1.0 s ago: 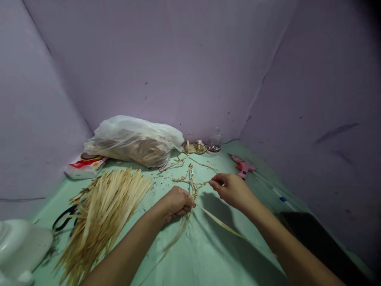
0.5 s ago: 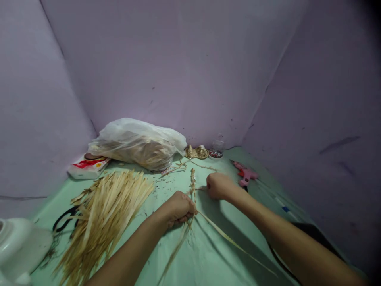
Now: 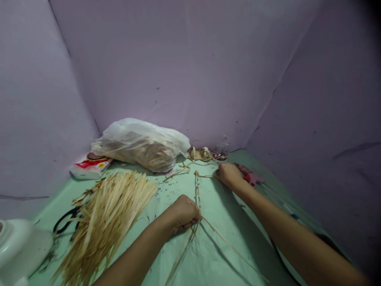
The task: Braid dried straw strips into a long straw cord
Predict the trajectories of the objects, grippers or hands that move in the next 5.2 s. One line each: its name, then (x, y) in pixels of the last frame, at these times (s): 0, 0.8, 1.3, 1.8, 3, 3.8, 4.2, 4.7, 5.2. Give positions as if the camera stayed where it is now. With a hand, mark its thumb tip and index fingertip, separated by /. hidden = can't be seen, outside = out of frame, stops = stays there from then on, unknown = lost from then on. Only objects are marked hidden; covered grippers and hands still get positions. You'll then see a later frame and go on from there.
right hand: (223, 172)/(222, 172) (203, 216)/(204, 218) (202, 218)/(203, 219) (203, 217)/(204, 218) (206, 217)/(204, 219) (209, 236)/(205, 241) (207, 217)/(206, 220) (206, 221)/(207, 221) (206, 220)/(206, 219)

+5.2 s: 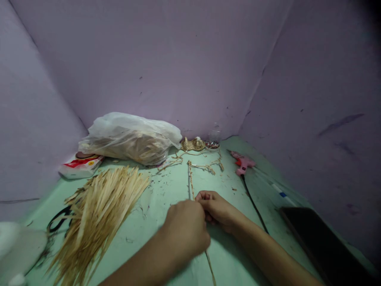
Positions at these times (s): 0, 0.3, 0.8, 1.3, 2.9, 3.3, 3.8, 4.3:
left hand: (203, 224)/(201, 226) (193, 200)/(195, 203) (189, 208)/(190, 209) (191, 209)/(189, 207) (192, 210)/(187, 214) (196, 207)/(200, 212) (191, 212)/(191, 211) (193, 212)/(195, 211)
right hand: (196, 206)/(196, 205) (192, 204)/(195, 206) (198, 206)/(195, 209) (197, 223)/(193, 224) (194, 208)/(195, 208) (191, 204)/(195, 208) (200, 209)/(198, 212) (195, 222)/(194, 225)

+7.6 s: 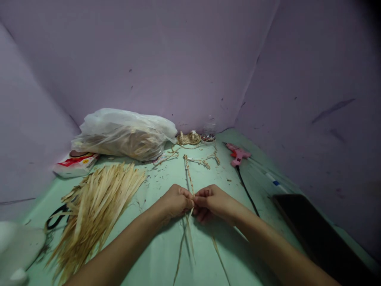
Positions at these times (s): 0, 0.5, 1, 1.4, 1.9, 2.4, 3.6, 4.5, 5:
left hand: (192, 208)/(195, 209) (185, 208)/(185, 215) (198, 214)/(195, 223) (193, 209)/(197, 209) (187, 208)/(186, 211) (191, 209)/(188, 209) (190, 220)/(190, 226) (188, 210)/(187, 211) (188, 211)/(187, 212)
right hand: (193, 203)/(193, 207) (190, 205)/(191, 207) (189, 203)/(192, 205) (188, 202)/(193, 206) (197, 206)/(193, 209) (197, 221)/(194, 222) (190, 206)/(191, 208) (191, 207)/(191, 210) (195, 217)/(193, 220)

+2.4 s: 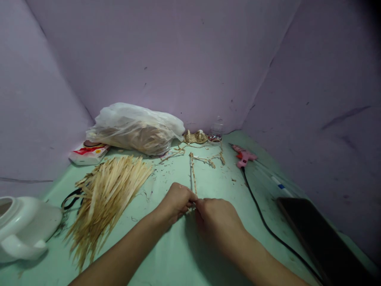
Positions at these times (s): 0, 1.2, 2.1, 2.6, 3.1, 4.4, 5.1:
left hand: (196, 202)/(194, 201) (195, 211)/(195, 217) (194, 202)/(193, 204) (194, 203)/(193, 204) (197, 203)/(195, 203) (194, 204)/(197, 207) (192, 203)/(191, 204)
right hand: (202, 214)/(198, 214) (196, 199)/(196, 201) (197, 201)/(197, 203) (200, 209)/(197, 213) (208, 196)/(205, 199) (191, 199)/(196, 203) (193, 203)/(197, 204)

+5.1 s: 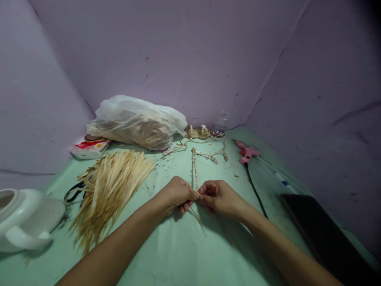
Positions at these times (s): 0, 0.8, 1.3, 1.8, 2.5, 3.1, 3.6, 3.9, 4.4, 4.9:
dried straw strip: hidden hidden hidden hidden (148, 180) (165, 218) (131, 197) (133, 204) (173, 218) (205, 239)
left hand: (195, 198)/(194, 199) (197, 201)/(198, 202) (195, 201)/(197, 202) (172, 184)/(169, 191) (146, 172)/(148, 172) (170, 172)/(168, 174) (151, 168)/(152, 166) (148, 172)/(150, 173) (177, 184)/(174, 186) (196, 198)/(196, 196)
right hand: (196, 198)/(200, 199) (206, 219)/(205, 224) (197, 198)/(200, 202) (194, 198)/(198, 201) (191, 197)/(198, 202) (194, 198)/(197, 201) (194, 198)/(197, 201) (193, 198)/(198, 201) (194, 197)/(197, 200) (197, 199)/(198, 198)

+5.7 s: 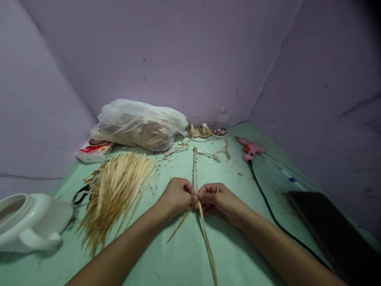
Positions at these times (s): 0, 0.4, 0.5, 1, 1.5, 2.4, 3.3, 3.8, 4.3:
dried straw strip: (207, 241) (215, 240) (215, 239) (227, 225) hidden hidden hidden hidden hidden
left hand: (196, 201)/(196, 196) (192, 200)/(193, 203) (194, 204)/(197, 207) (192, 192)/(194, 190) (196, 199)/(194, 201) (197, 200)/(192, 199) (199, 202)/(199, 202) (192, 200)/(192, 206) (202, 213)/(199, 220)
right hand: (197, 198)/(199, 199) (195, 197)/(199, 199) (196, 198)/(199, 199) (196, 196)/(200, 196) (196, 196)/(200, 198) (202, 205)/(202, 209) (195, 203)/(200, 204) (197, 200)/(199, 199) (197, 199)/(200, 199)

